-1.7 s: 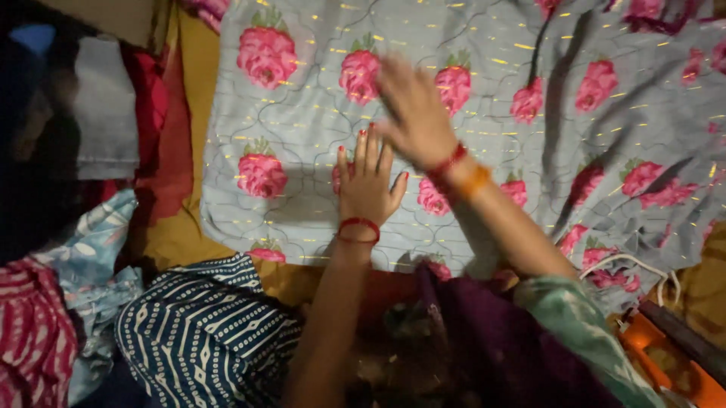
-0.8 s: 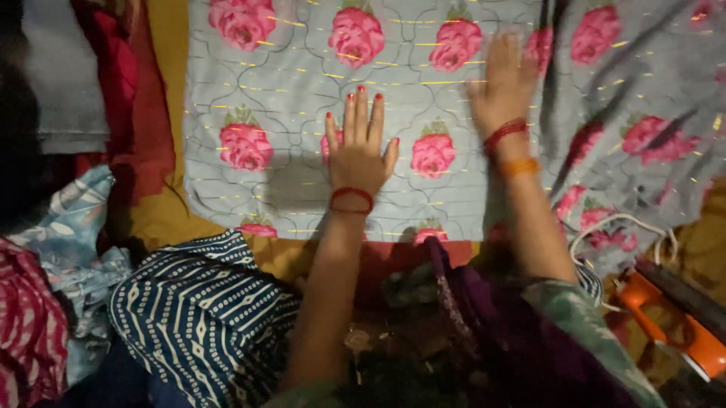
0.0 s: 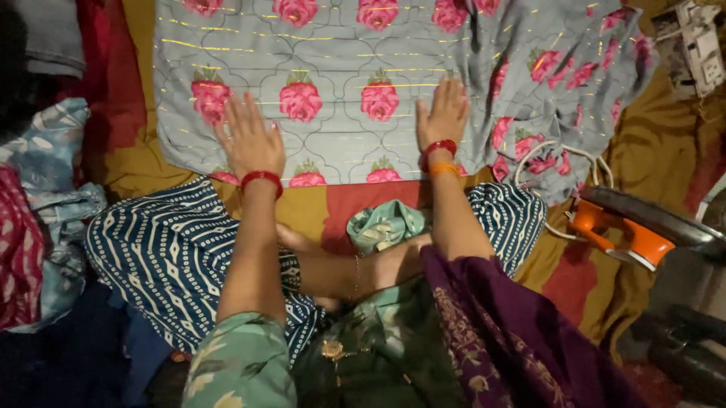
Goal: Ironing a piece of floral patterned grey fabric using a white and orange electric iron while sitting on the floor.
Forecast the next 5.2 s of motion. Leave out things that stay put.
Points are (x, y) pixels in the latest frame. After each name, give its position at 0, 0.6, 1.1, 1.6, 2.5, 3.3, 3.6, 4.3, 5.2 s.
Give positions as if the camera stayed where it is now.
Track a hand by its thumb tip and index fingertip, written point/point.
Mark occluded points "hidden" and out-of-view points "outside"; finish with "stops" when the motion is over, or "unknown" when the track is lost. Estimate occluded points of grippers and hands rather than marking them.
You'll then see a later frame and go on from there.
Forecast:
left hand: (275, 127)/(244, 93) (337, 138)/(324, 106) (300, 135)/(278, 101) (306, 133)/(292, 100) (302, 91)/(294, 54) (279, 98)/(263, 62) (288, 116)/(267, 81) (306, 126)/(289, 93) (358, 133)/(353, 101)
right hand: (419, 102)/(446, 76) (362, 135)/(369, 100) (397, 114)/(417, 87) (385, 116)/(401, 83) (352, 78)/(363, 38) (430, 77)/(453, 47) (406, 92)/(427, 63) (387, 123)/(403, 87) (409, 114)/(434, 86)

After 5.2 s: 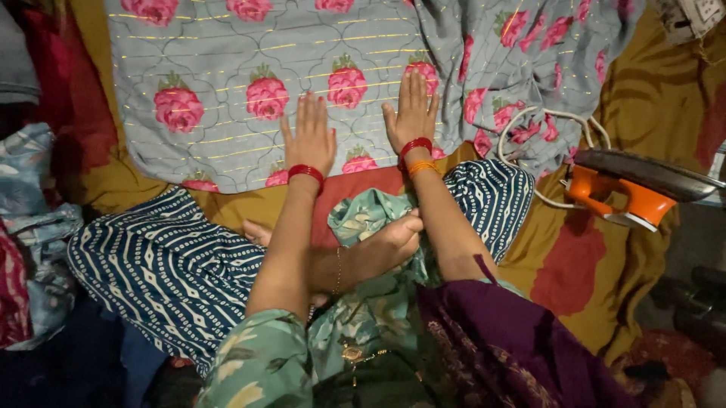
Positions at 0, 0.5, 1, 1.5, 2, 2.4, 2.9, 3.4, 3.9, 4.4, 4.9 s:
white and orange electric iron: (631, 186) (631, 186) (631, 186) (629, 173) (591, 182) (607, 154) (410, 105) (388, 114) (378, 64) (353, 107) (320, 116)
left hand: (333, 132)/(323, 100) (305, 139)/(291, 108) (304, 143)/(290, 109) (307, 137)/(293, 102) (309, 130)/(294, 95) (312, 129)/(297, 93) (271, 129)/(245, 96) (269, 129)/(243, 96) (265, 133)/(237, 102) (262, 133)/(231, 105) (259, 146)/(231, 104)
right hand: (385, 106)/(408, 72) (391, 100)/(413, 71) (428, 100)/(455, 78) (588, 152)/(613, 169) (574, 188)/(582, 191) (590, 170)/(614, 171) (430, 94)/(431, 91) (382, 119)/(396, 97) (374, 50)/(402, 43) (345, 100)/(373, 89) (315, 105)/(336, 88)

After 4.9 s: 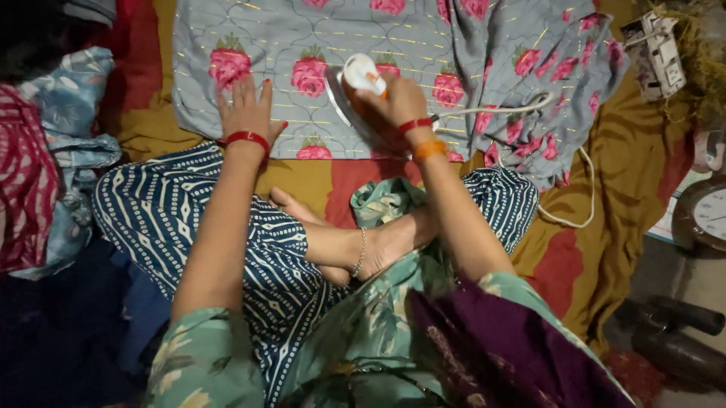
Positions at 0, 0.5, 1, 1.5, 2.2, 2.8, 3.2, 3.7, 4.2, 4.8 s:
white and orange electric iron: (366, 102) (334, 83) (314, 98) (292, 65) (296, 113) (296, 95) (297, 117) (295, 98) (300, 101) (325, 101)
left hand: (286, 125)/(267, 79) (286, 130)/(260, 78) (276, 113)/(257, 75) (272, 115)/(246, 74) (259, 107)/(252, 75) (260, 114)/(249, 76) (263, 117)/(248, 78) (268, 118)/(254, 79) (274, 120)/(261, 80) (282, 120)/(270, 83)
right hand: (358, 92)/(376, 80) (322, 71)/(351, 66) (303, 92)/(328, 80) (282, 61)/(309, 51) (286, 110)/(310, 95) (287, 91)/(311, 78) (286, 113)/(310, 96) (286, 92)/(313, 84) (290, 94)/(318, 87) (317, 95)/(335, 90)

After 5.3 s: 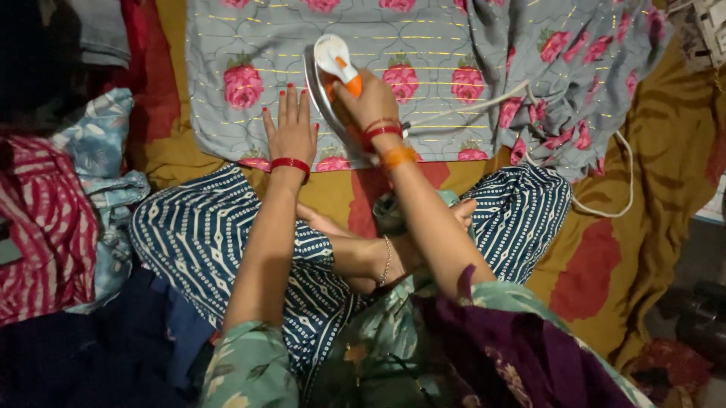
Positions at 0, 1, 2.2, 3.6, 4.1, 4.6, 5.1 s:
white and orange electric iron: (339, 91) (362, 76) (377, 56) (424, 98) (435, 53) (443, 91) (452, 47)
left hand: (315, 125)/(302, 90) (321, 127)/(304, 91) (337, 115)/(322, 82) (336, 122)/(324, 88) stops
right hand: (335, 83)/(353, 77) (357, 64)/(374, 60) (371, 49)/(389, 48) (422, 86)/(438, 87) (436, 42)/(449, 43) (444, 79)/(459, 78) (458, 33)/(478, 30)

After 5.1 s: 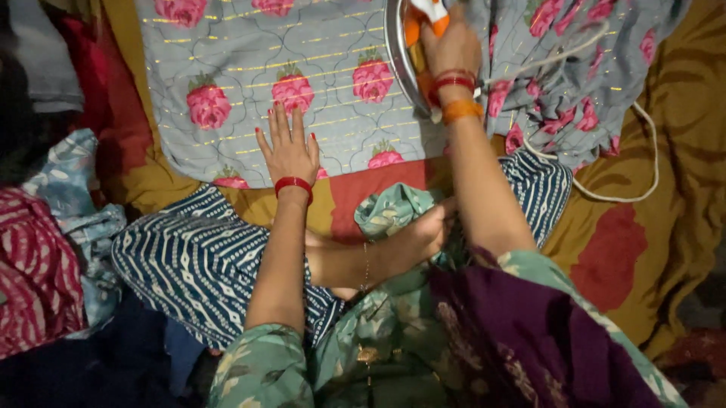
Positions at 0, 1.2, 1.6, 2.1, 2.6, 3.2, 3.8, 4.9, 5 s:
white and orange electric iron: (421, 43) (424, 49) (407, 99) (399, 56) (379, 106) (364, 63) (336, 108) (292, 117) (285, 103)
left hand: (311, 139)/(294, 107) (310, 137)/(294, 106) (311, 138)/(295, 107) (312, 138)/(296, 108) (312, 140)/(295, 110) (311, 140)/(294, 110) (302, 154)/(276, 112) (269, 173)/(236, 121) (270, 173)/(237, 121)
right hand: (424, 27)/(446, 20) (424, 35)/(449, 27) (409, 86)/(432, 78) (401, 43)/(424, 33) (381, 96)/(404, 84) (356, 51)/(388, 42) (331, 105)/(356, 85) (284, 114)/(310, 94) (277, 98)/(303, 79)

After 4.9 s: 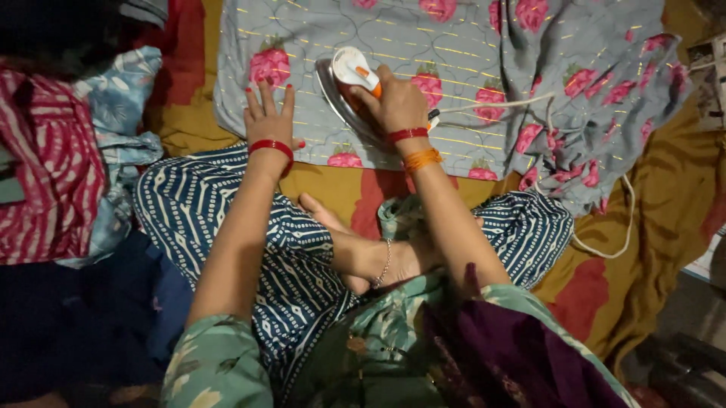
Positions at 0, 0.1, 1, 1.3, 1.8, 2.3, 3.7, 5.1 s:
white and orange electric iron: (356, 95) (353, 80) (341, 112) (336, 85) (346, 141) (332, 94) (394, 103) (456, 86)
left hand: (302, 144)/(288, 83) (302, 144)/(289, 83) (299, 125)/(284, 78) (300, 124)/(285, 76) (302, 141)/(282, 83) (300, 137)/(281, 87) (387, 107)/(389, 60) (466, 75)/(457, 49)
right hand: (351, 89)/(379, 80) (348, 73)/(376, 63) (338, 109)/(365, 94) (332, 80)/(358, 63) (341, 140)/(365, 126) (327, 86)/(354, 69) (523, 99)/(534, 100) (563, 83)/(564, 88)

